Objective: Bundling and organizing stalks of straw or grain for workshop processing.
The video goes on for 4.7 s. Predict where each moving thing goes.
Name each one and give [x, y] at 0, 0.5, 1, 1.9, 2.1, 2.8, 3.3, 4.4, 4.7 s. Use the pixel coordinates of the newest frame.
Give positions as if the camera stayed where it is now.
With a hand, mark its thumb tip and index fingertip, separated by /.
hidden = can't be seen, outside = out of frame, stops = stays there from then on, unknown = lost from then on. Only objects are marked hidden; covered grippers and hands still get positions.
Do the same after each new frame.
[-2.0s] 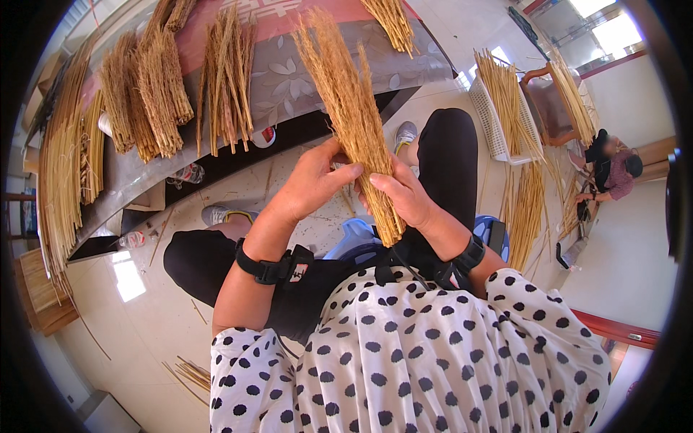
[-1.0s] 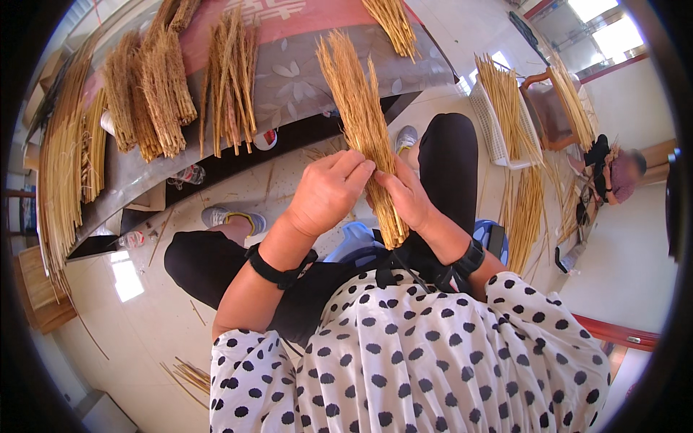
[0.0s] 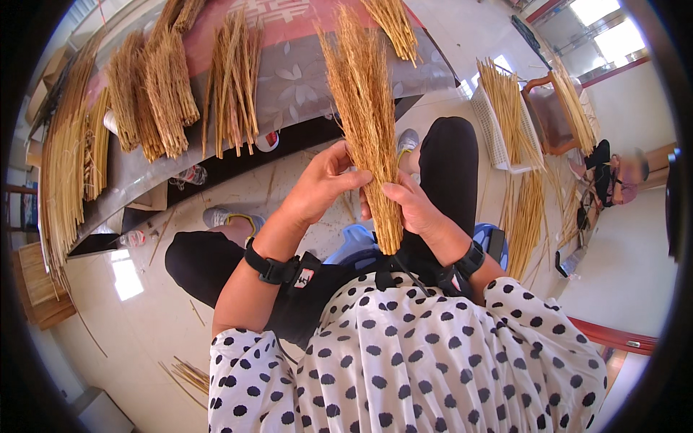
left hand: [372, 174]/[378, 155] [366, 167]/[362, 157] [364, 161]/[360, 160] [362, 165]/[360, 162] [360, 163]/[357, 161] [351, 160]/[350, 161] [358, 158]/[350, 157] [357, 162]/[347, 141] [358, 162]/[350, 140]
right hand: [384, 183]/[363, 176] [383, 172]/[365, 169] [388, 167]/[364, 171] [368, 180]/[373, 164] [367, 180]/[380, 161] [370, 177]/[381, 162] [366, 189]/[375, 168] [376, 177]/[370, 157] [380, 176]/[370, 156]

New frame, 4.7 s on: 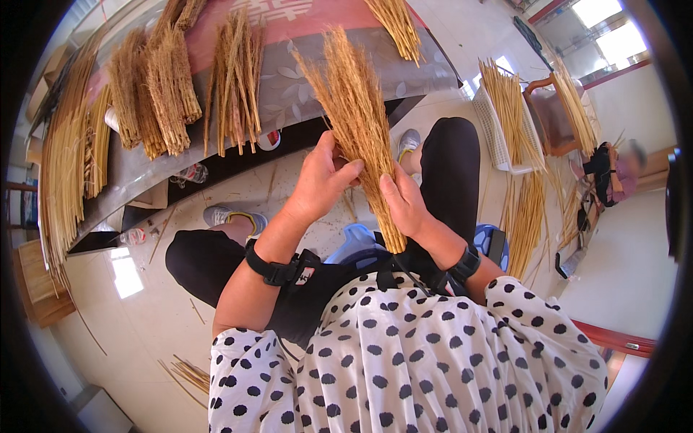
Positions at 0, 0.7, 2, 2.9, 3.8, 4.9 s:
bundle of golden straw stalks: [366, 141] [359, 139] [365, 153] [369, 158] stops
left hand: [360, 161]/[352, 140] [352, 149]/[350, 139] [362, 158]/[354, 144] [359, 154]/[359, 141] [353, 155]/[359, 137] [360, 158]/[356, 137]
right hand: [382, 176]/[373, 155] [366, 185]/[374, 161] [366, 184]/[368, 148] [379, 170]/[369, 148] [376, 173]/[365, 157] [376, 170]/[371, 171]

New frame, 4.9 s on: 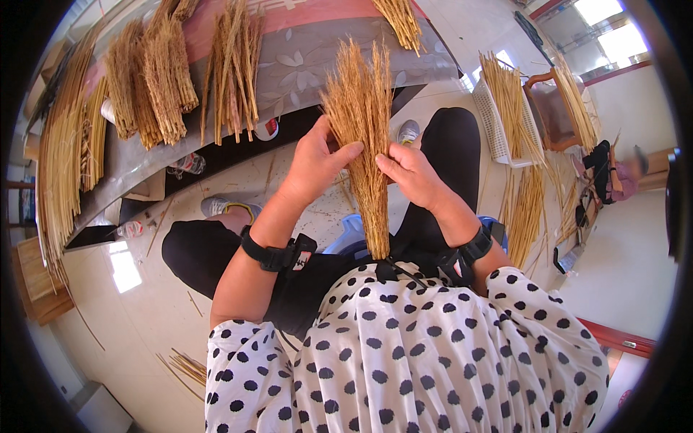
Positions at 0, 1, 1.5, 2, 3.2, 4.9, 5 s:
left hand: [360, 145]/[356, 125] [375, 175]/[377, 166] [373, 176]/[373, 170] [335, 147]/[339, 141] [361, 159]/[369, 138] [383, 187]/[363, 154] [382, 187]/[363, 155]
right hand: [376, 159]/[372, 160] [386, 152]/[389, 163] [385, 150]/[389, 160] [390, 149]/[383, 150] [370, 169]/[365, 145] [379, 152]/[375, 136] [380, 153]/[375, 137]

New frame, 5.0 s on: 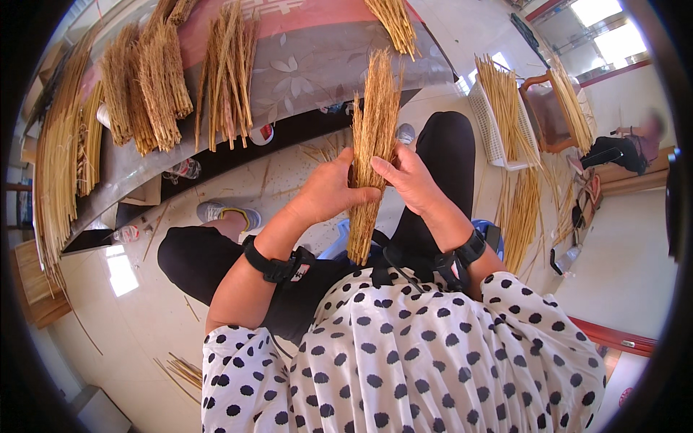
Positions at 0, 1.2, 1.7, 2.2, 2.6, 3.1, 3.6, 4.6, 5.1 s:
bundle of golden straw stalks: [370, 156] [367, 159] [365, 160] [373, 159] [357, 157] [352, 158] [353, 156] [354, 159] [347, 159]
left hand: [376, 193]/[357, 160] [371, 178]/[362, 157] [355, 173]/[356, 160] [363, 175]/[359, 160] [357, 177]/[352, 155] [344, 175]/[344, 160] [349, 177]/[348, 155] [349, 172]/[350, 155] [343, 169]/[341, 161]
right hand: [373, 159]/[369, 143] [371, 166]/[363, 151] [371, 170]/[361, 156] [370, 168]/[363, 153] [353, 169]/[354, 157] [353, 173]/[357, 163] [355, 176]/[356, 163] [356, 177]/[354, 158] [350, 180]/[352, 160]

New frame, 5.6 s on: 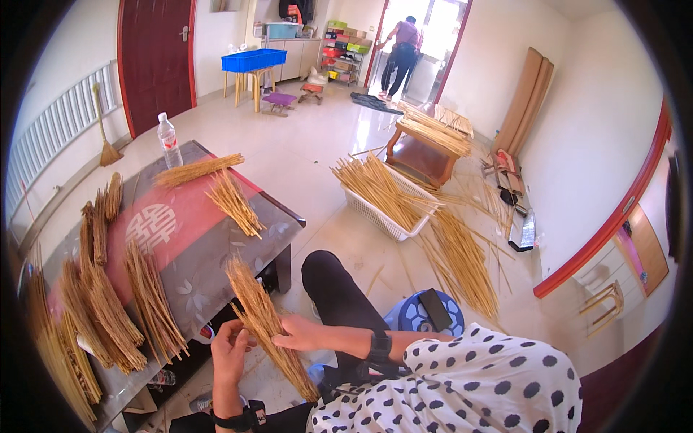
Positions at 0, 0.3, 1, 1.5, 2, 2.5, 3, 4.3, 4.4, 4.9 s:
bundle of golden straw stalks: [266, 327] [279, 319] [311, 301] [313, 306] [316, 309] [316, 307] [321, 305] [312, 300] [310, 301] [315, 289]
left hand: [247, 333]/[242, 321] [229, 329]/[206, 298] unknown
right hand: [274, 340]/[269, 324] [284, 328]/[278, 314] [310, 290]/[304, 289] [313, 294]/[304, 293] [318, 297]/[310, 297] [317, 297]/[308, 297] [321, 296]/[311, 293] [313, 290]/[303, 289] [314, 289]/[304, 289] [319, 276]/[308, 278]

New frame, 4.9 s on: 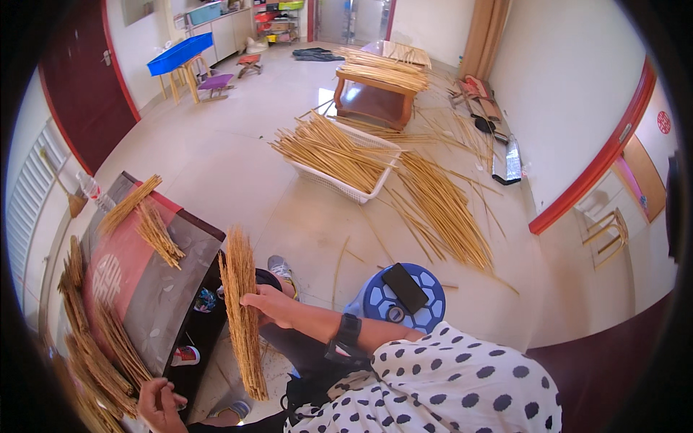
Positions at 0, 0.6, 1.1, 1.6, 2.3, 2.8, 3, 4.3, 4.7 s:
bundle of golden straw stalks: [243, 312] [225, 304] [221, 290] [223, 302] [236, 296] [214, 338] [206, 341] [197, 331] [200, 335]
left hand: [167, 388]/[165, 380] outside outside [252, 427]/[241, 423] [279, 412]/[270, 406] [246, 393]/[241, 382] [253, 383]/[243, 372] [256, 374]/[229, 373] [251, 371]/[230, 370]
right hand: [241, 298]/[234, 300] [225, 287]/[218, 290] [223, 279]/[217, 278] [226, 285]/[218, 289] [232, 272]/[222, 279] [204, 323]/[198, 327] [199, 330]/[194, 333] [196, 333]/[189, 325] [199, 333]/[188, 327]

